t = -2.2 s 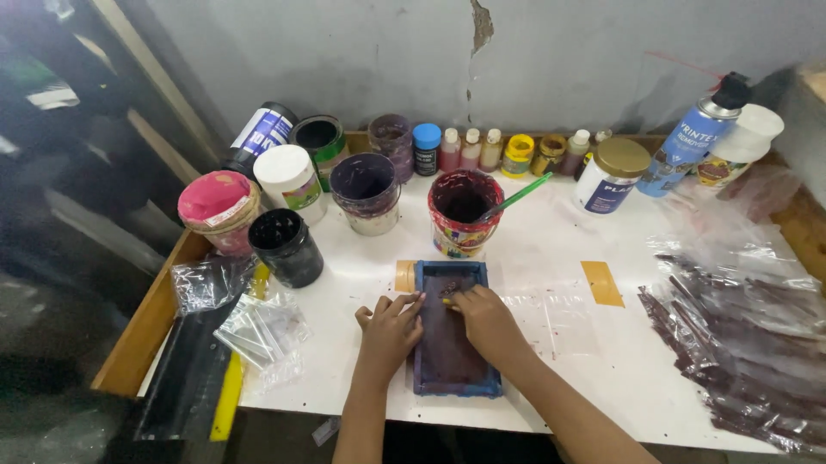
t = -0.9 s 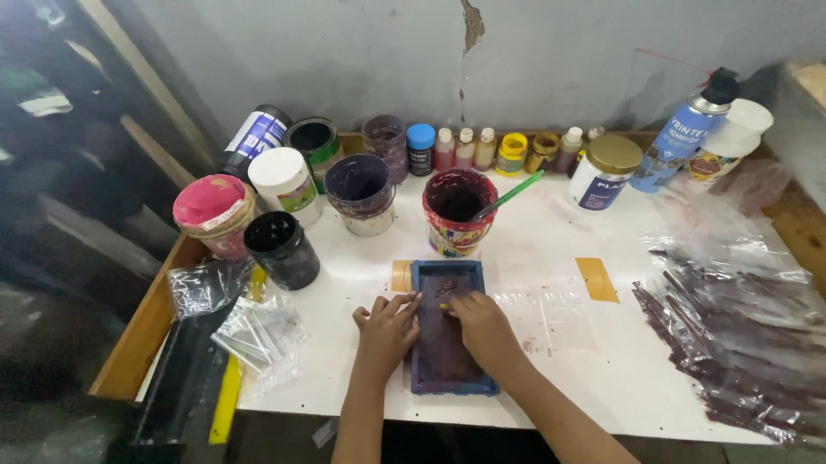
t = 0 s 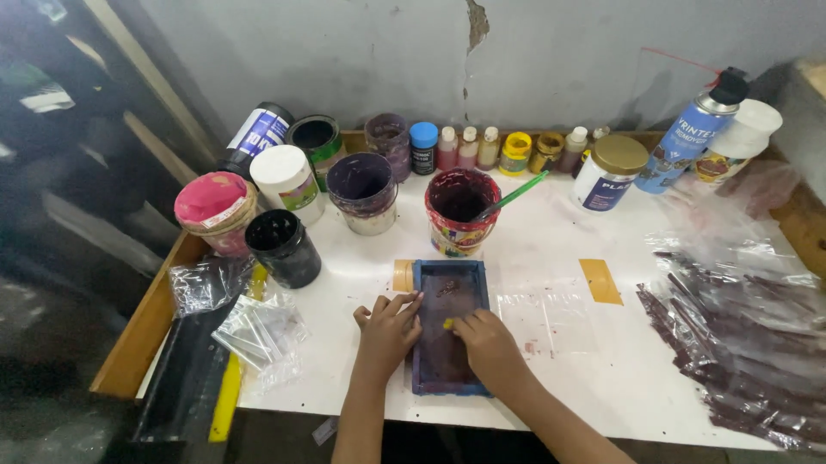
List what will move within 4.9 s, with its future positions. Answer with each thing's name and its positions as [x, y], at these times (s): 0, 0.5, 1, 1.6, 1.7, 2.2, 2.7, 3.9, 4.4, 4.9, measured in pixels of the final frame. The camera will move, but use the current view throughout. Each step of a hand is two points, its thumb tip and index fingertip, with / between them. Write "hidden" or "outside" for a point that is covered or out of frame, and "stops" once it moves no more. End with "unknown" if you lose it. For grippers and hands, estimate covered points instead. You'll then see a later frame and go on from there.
small yellow squeegee: [454, 324] [454, 303] [453, 336] [457, 349] [454, 320] [457, 361] [457, 349] [447, 310] [448, 316] [454, 357]
right hand: [464, 333]/[451, 326] [464, 310]/[449, 300] [468, 340]/[454, 337] [470, 354]/[456, 348] [471, 327]/[454, 323] [461, 377]/[454, 360] [462, 361]/[453, 350] [456, 311]/[448, 308] [457, 318]/[447, 316] [468, 362]/[454, 356]

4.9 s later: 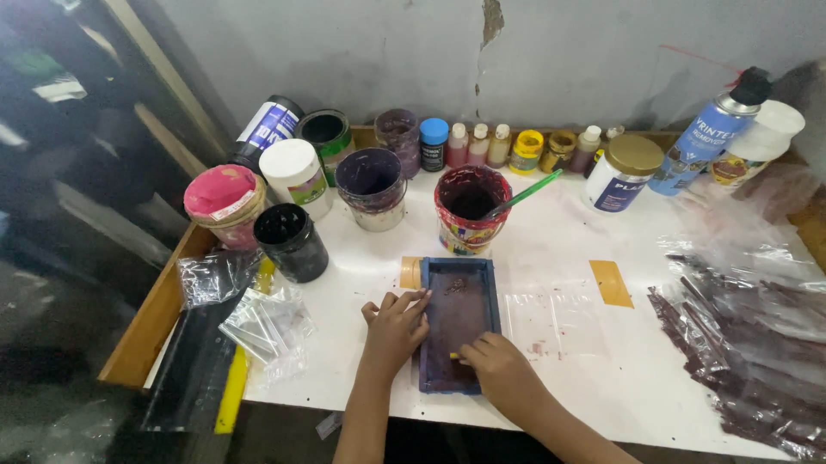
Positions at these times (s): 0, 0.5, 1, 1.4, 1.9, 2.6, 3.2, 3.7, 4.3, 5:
blue screen-printing frame: [461, 325] [461, 325] [461, 325] [461, 325] [461, 325] [461, 325] [460, 324] [462, 320] [545, 308] [603, 336]
small yellow squeegee: [460, 356] [459, 324] [459, 295] [465, 357] [459, 350] [477, 373] [478, 375] [481, 375] [568, 376] [623, 406]
left hand: [421, 320]/[430, 296] [423, 319]/[429, 295] [421, 319]/[429, 297] [421, 319]/[430, 296] [421, 319]/[429, 297] [395, 303]/[398, 283] [416, 301]/[384, 276] [416, 301]/[382, 276] [409, 301]/[383, 280] [453, 363]/[442, 339]
right hand: [473, 361]/[460, 356] [464, 333]/[454, 322] [464, 301]/[457, 298] [478, 366]/[464, 360] [474, 360]/[458, 355] [470, 399]/[476, 369] [482, 348]/[500, 322] [488, 348]/[503, 321] [580, 345]/[595, 318] [645, 379]/[659, 354]

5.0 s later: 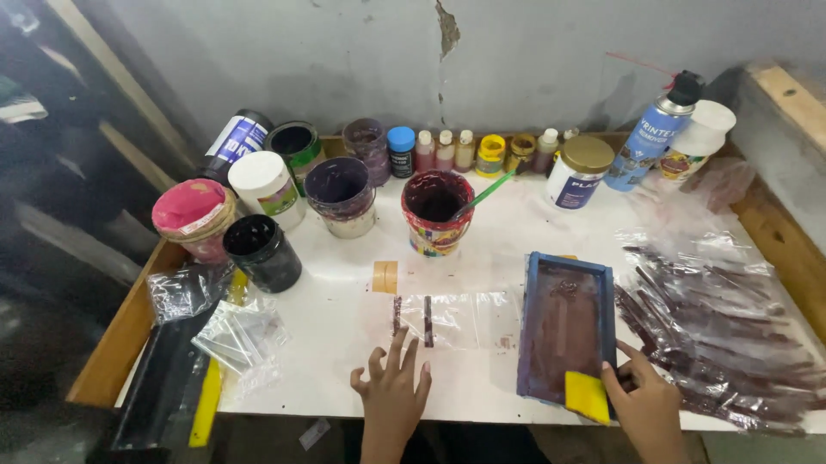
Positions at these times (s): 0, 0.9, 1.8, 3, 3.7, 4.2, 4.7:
blue screen-printing frame: [567, 330] [518, 324] [478, 331] stops
small yellow squeegee: [587, 396] [541, 385] [505, 393] stops
left hand: [425, 364]/[414, 342] [462, 358]/[453, 330] [459, 371]/[439, 346] stops
right hand: [606, 368]/[619, 344] [555, 353]/[561, 327] [512, 358]/[521, 333] stops

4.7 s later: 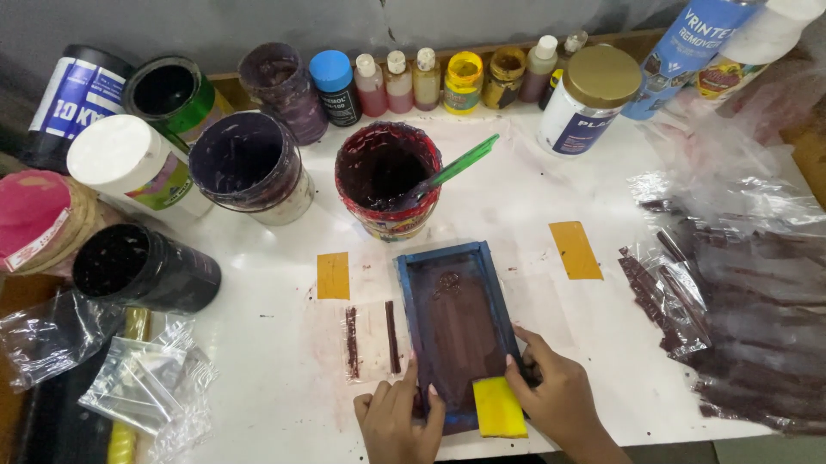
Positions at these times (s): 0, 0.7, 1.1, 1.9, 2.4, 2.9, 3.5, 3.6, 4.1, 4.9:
blue screen-printing frame: [457, 334] [479, 328] [575, 304] [456, 329] stops
small yellow squeegee: [498, 407] [515, 407] [597, 392] [495, 402] stops
left hand: [433, 391]/[416, 361] [429, 410]/[412, 363] [461, 397]/[444, 351] [435, 392]/[409, 352] [434, 394]/[412, 355] [433, 392]/[410, 352] [433, 395]/[413, 359] [434, 395]/[413, 358] [432, 395]/[412, 357] [429, 372]/[416, 327]
right hand: [509, 363]/[512, 330] [529, 359]/[534, 328] [625, 353]/[641, 322] [506, 363]/[512, 325] stops

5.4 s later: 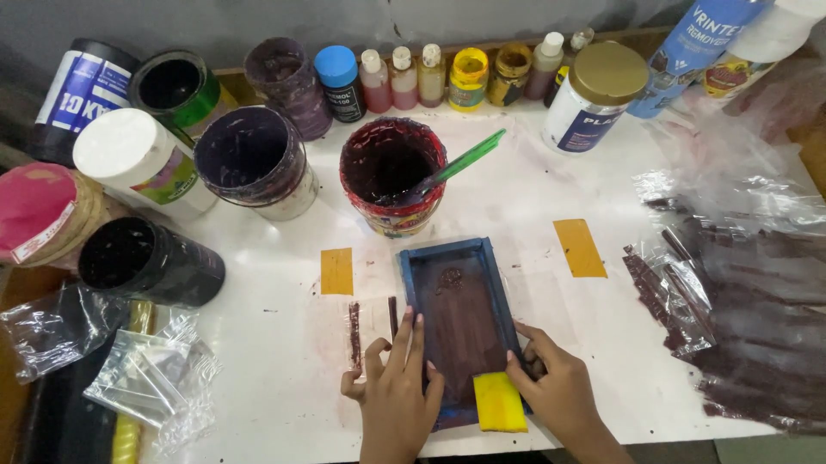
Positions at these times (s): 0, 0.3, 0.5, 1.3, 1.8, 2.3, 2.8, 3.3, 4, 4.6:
small yellow squeegee: [498, 402] [499, 401] [500, 402] [500, 401] [500, 401] [500, 401] [497, 391] [500, 362] [470, 290] [487, 302]
left hand: [433, 366]/[420, 321] [433, 366]/[420, 321] [433, 361]/[417, 319] [429, 361]/[417, 319] [424, 355]/[418, 320] [427, 352]/[418, 315] stops
right hand: [510, 361]/[513, 327] [508, 362]/[513, 327] [509, 363]/[515, 324] [509, 364]/[508, 316] [507, 366]/[508, 314] [508, 359]/[512, 316] [491, 430]/[488, 382] [507, 372]/[500, 349] [476, 294]/[469, 280] [491, 296]/[490, 283]

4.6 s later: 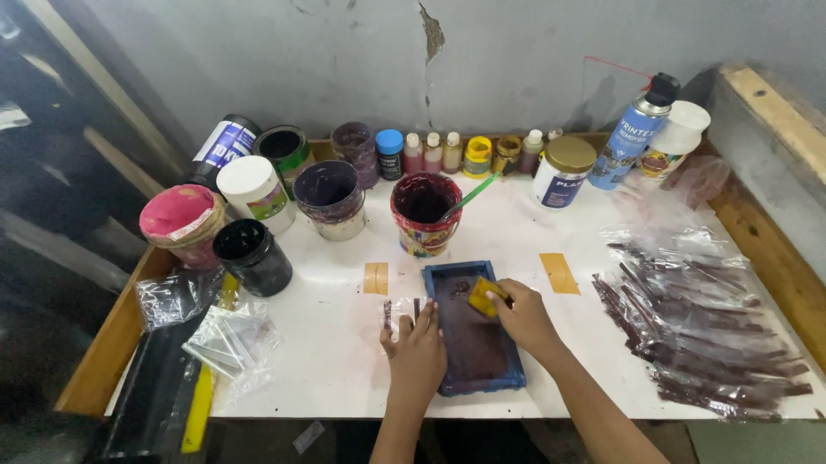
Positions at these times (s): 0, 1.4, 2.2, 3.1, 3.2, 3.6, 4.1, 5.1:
small yellow squeegee: [487, 296] [478, 300] [475, 320] [470, 310] [470, 306] [476, 342] [472, 338] [471, 325]
right hand: [490, 294]/[490, 288] [488, 305]/[478, 297] [486, 322]/[480, 324] [480, 318]/[471, 310] [481, 314]/[468, 306] [496, 348]/[479, 345] [486, 344]/[470, 337] [488, 326]/[468, 322]

